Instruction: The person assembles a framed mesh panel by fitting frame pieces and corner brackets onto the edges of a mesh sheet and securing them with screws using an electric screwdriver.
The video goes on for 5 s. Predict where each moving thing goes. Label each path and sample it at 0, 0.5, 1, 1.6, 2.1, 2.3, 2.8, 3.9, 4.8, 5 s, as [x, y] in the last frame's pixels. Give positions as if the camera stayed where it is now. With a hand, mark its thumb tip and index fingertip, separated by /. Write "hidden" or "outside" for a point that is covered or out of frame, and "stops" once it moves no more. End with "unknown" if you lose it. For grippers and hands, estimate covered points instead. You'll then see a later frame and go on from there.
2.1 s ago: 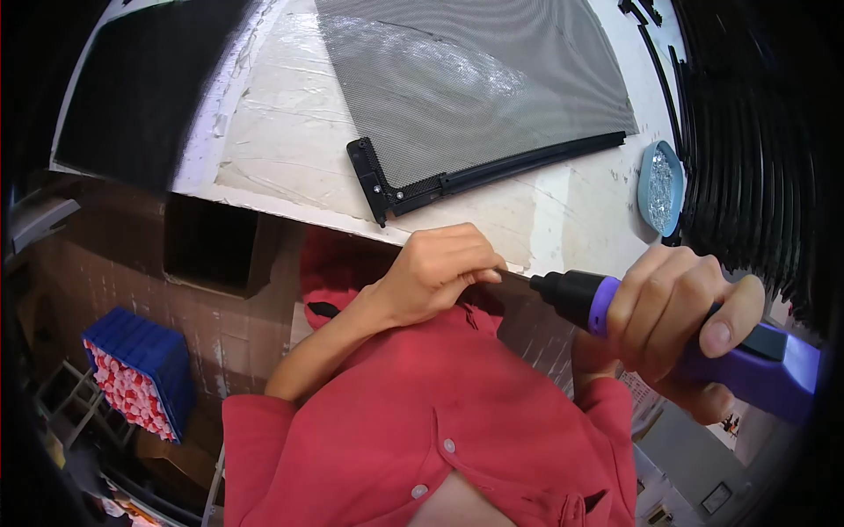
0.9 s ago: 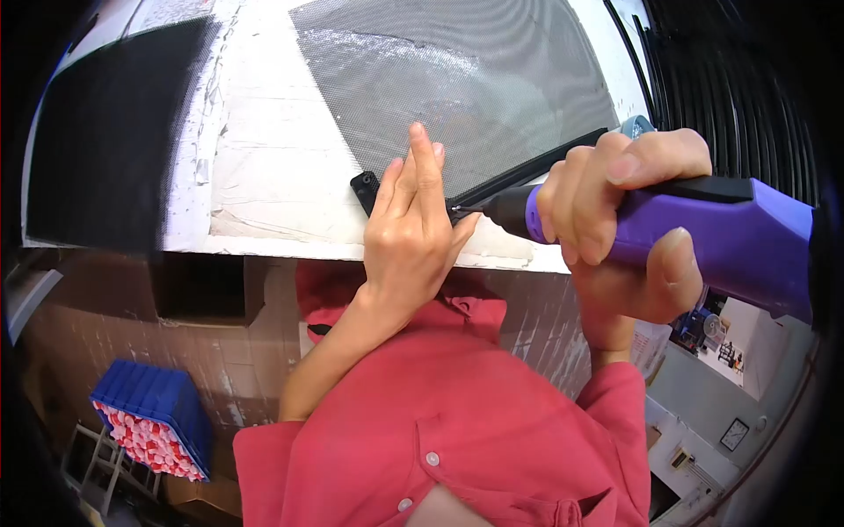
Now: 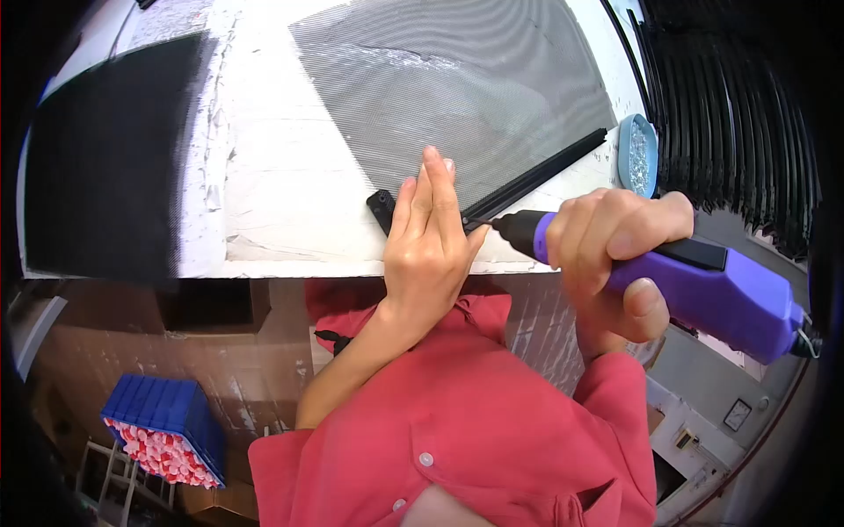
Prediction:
purple electric screwdriver: [653, 270] [683, 279] [698, 318] stops
gray mesh sheet: [451, 82] [451, 91] [444, 99] [417, 93] [343, 89] [340, 87] [342, 80] [348, 103] [346, 93] [346, 93]
long black frame rail with corner bracket: [508, 192] [486, 203] [466, 210] [439, 219] [304, 226] [362, 207] [352, 201] [358, 225] [380, 222] [380, 222]
left hand: [478, 231]/[439, 164] [502, 235]/[517, 151] [471, 222]/[474, 162] [260, 211]/[189, 213] [115, 204]/[118, 212] [299, 200]/[229, 94] [391, 205]/[391, 155] [459, 237]/[460, 158] unknown
right hand: [641, 311]/[628, 245] [710, 360]/[739, 259] [630, 111]/[624, 92] [569, 143]/[573, 94] [542, 106]/[524, 65] [526, 92]/[512, 65] [511, 69]/[493, 65] [515, 103]/[540, 114] [536, 60]/[549, 84] [541, 57]/[545, 80]

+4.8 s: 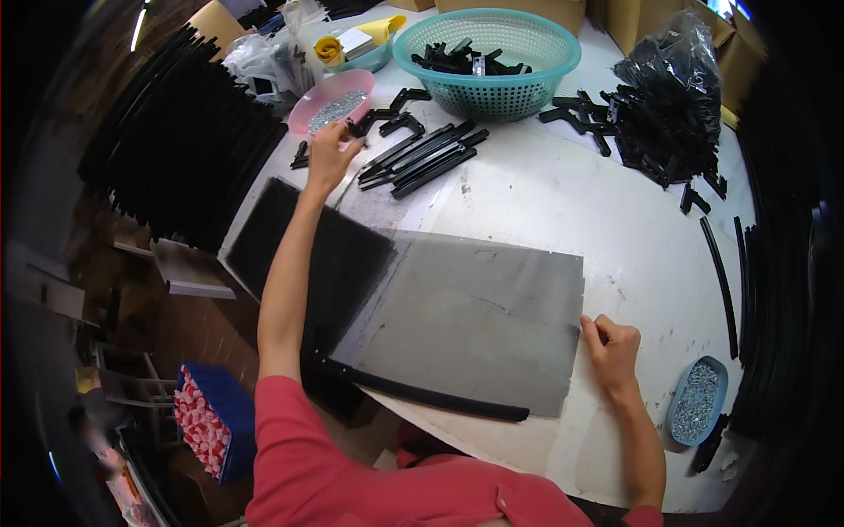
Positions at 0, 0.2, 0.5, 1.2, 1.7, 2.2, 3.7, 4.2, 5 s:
long black frame rail with corner bracket: [422, 395] [422, 395] [422, 395] [454, 398] [471, 398] [473, 397] [463, 392] stops
black L-shaped corner bracket: [361, 125] [440, 243] [554, 416] [601, 407] [593, 405] [592, 400] [580, 403] stops
left hand: [358, 140]/[350, 136] [415, 238]/[429, 218] [524, 421]/[538, 401] [490, 410]/[496, 397] [505, 408]/[512, 395] [504, 406]/[514, 394] [408, 436]/[410, 433] [392, 424]/[396, 413] [478, 510]/[480, 508]
right hand: [585, 319]/[596, 339] [596, 315]/[601, 333] [564, 389]/[551, 364] [589, 433]/[609, 371] [565, 419]/[608, 355] [564, 415]/[609, 355] [684, 400]/[690, 390] [687, 390]/[692, 386] [636, 434]/[646, 424]

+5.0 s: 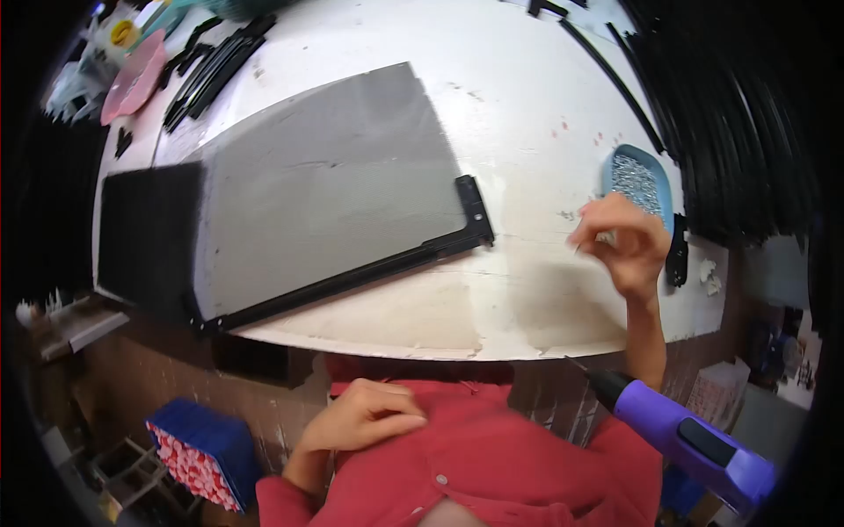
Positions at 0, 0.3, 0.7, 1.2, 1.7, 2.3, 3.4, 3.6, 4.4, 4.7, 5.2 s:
purple electric screwdriver: [686, 437] [686, 437] [686, 437] [642, 385] [629, 403] [667, 300] [733, 304] [719, 402] [698, 399] [676, 386] [650, 267]
long black frame rail with corner bracket: [336, 283] [336, 283] [336, 283] [336, 283] [336, 283] [336, 283] [340, 300] [334, 295] [334, 295] [334, 295] [331, 301]
small silver screw: [574, 242] [519, 327] [516, 273] [510, 345] [503, 346] [490, 266] [467, 253] stops
small silver screw: hidden hidden hidden hidden hidden hidden hidden hidden [506, 319] [479, 328] [363, 294]
left hand: [419, 424]/[422, 421] [509, 340]/[518, 344] [497, 292]/[503, 308] [484, 341]/[486, 341] [481, 342]/[479, 339] [452, 272]/[451, 231] [442, 275]/[444, 258] [637, 206]/[637, 200] [504, 301]/[512, 333] [466, 300]/[486, 335] [439, 289]/[374, 205]
right hand: [575, 247]/[581, 223] [522, 347]/[512, 321] [628, 277]/[586, 215] [650, 471]/[682, 393] [579, 487]/[631, 420] [678, 343]/[675, 247] [745, 375]/[761, 343] [689, 481]/[724, 443] [694, 486]/[719, 440] [600, 506]/[640, 454] [546, 303]/[497, 225]

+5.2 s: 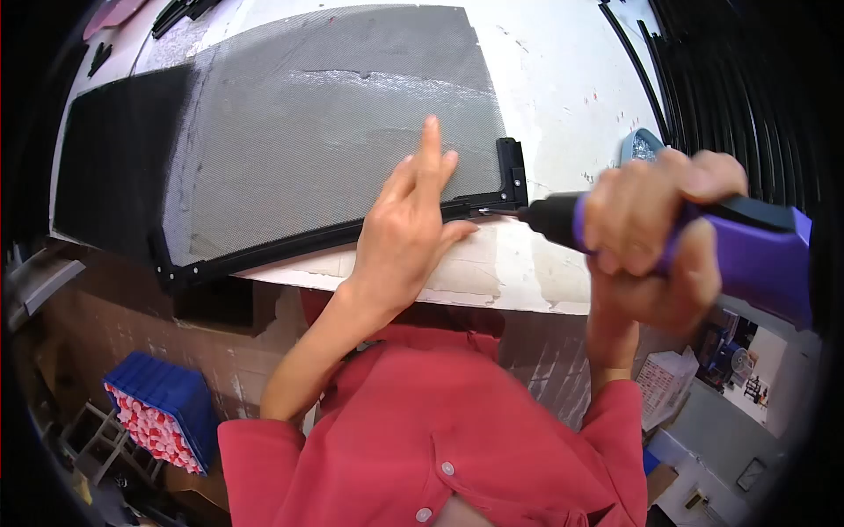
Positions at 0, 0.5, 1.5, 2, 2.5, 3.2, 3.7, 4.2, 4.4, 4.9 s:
purple electric screwdriver: [679, 240] [664, 237] [703, 382] stops
gray mesh sheet: [343, 116] [343, 116] [366, 41] [440, 82] [429, 78] stops
long black frame rail with corner bracket: [332, 235] [325, 243] [279, 183] [321, 95] [321, 83] [307, 84] stops
black L-shaped corner bracket: [512, 195] [512, 195] [517, 279] [362, 243] [365, 244] [329, 247] stops
small silver screw: [483, 211] [435, 183] hidden hidden hidden hidden hidden hidden hidden hidden
left hand: [473, 229]/[436, 122] [468, 225]/[434, 132] [366, 215]/[297, 120] [328, 73]/[298, 36] [397, 259]/[391, 191] outside outside outside outside/[194, 5] outside
right hand: [700, 243]/[693, 169] [553, 177]/[569, 132] [588, 185]/[614, 111] [547, 139]/[552, 110] [539, 138]/[548, 93] [543, 118]/[544, 101] [539, 119]/[543, 103] [539, 118]/[542, 100] [539, 118]/[541, 101] [560, 122]/[566, 98]

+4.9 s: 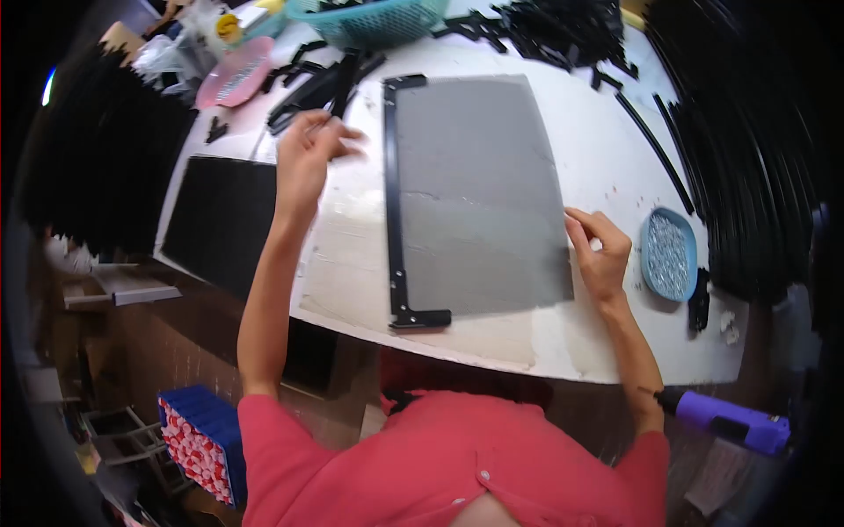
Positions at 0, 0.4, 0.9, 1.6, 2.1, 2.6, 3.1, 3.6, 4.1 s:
gray mesh sheet: [481, 195] [481, 195] [498, 207] [506, 218] [521, 234] stops
long black frame rail with corner bracket: [393, 198] [393, 198] [411, 208] [421, 215] [436, 233] [447, 237] stops
black L-shaped corner bracket: [404, 316] [419, 318] [440, 321] [458, 321] [460, 336] [460, 329] [461, 322] stops
short black frame rail: [343, 90] [560, 250] [552, 274] [558, 295] [555, 316] [549, 318] [546, 319] [551, 317] [554, 312]
left hand: [337, 119]/[338, 115] [483, 302]/[439, 244] [460, 297]/[439, 258] [478, 292]/[461, 258] [483, 305]/[470, 273] [475, 327]/[471, 297] [487, 341]/[494, 317] [494, 329]/[495, 312] [497, 330]/[497, 311]
right hand: [570, 221]/[572, 201] [560, 257]/[559, 225] [545, 287]/[534, 271] [555, 303]/[543, 286] [530, 326]/[517, 315] [527, 328]/[515, 313] [528, 337]/[511, 316] [534, 331]/[521, 310] [535, 332]/[521, 311]

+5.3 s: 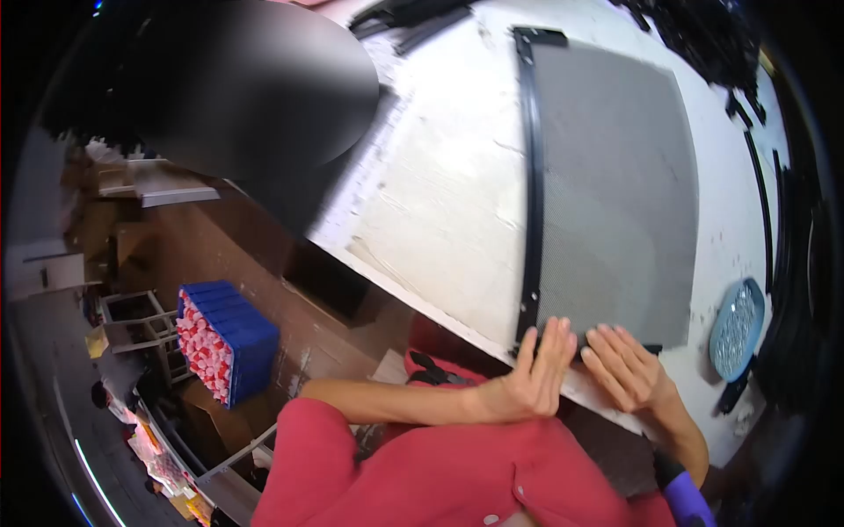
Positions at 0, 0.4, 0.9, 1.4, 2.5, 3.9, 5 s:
gray mesh sheet: [613, 191] [613, 191] [613, 191] [613, 191] [618, 251] [623, 185] [623, 185]
long black frame rail with corner bracket: [534, 184] [534, 184] [534, 184] [534, 184] [536, 220] [535, 175] [535, 175]
left hand: [550, 361]/[564, 331] [548, 352]/[556, 331] [559, 352]/[574, 322] [562, 358]/[579, 320] [564, 344]/[552, 307] [602, 353]/[611, 315] [673, 368]/[681, 366]
right hand: [598, 367]/[591, 346] [603, 364]/[593, 342] [604, 368]/[596, 338] [599, 353]/[592, 324] [601, 365]/[598, 343] [722, 335]/[729, 336] [686, 359]/[699, 362]

